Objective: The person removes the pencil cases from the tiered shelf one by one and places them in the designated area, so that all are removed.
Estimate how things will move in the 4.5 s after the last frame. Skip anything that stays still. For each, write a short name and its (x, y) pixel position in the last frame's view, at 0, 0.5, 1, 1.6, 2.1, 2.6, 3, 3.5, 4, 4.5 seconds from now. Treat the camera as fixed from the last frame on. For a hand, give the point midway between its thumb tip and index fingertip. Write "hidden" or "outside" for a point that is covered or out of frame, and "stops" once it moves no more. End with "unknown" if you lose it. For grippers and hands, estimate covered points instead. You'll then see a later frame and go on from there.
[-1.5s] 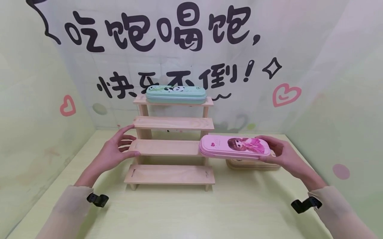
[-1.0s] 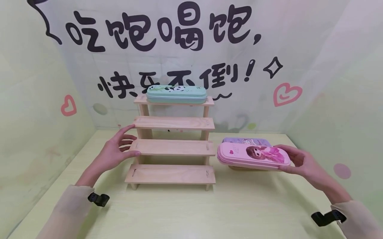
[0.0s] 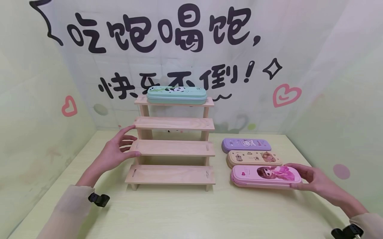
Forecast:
right hand: (291, 176) (290, 177) (288, 178) (286, 176) (286, 176) (286, 176) (288, 169) (264, 145) (237, 119) (212, 97)

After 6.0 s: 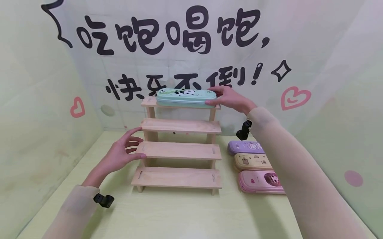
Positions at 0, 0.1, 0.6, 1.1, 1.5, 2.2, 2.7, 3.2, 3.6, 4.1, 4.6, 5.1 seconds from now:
mint green panda pencil case: (186, 98) (186, 98) (189, 97) (194, 100) (198, 106) (214, 127) (232, 145) (253, 165) (271, 181) (285, 198) (285, 205) (285, 206)
right hand: (207, 96) (207, 96) (210, 97) (216, 99) (221, 105) (240, 128) (257, 147) (280, 166) (299, 184) (315, 199) (315, 204) (312, 205)

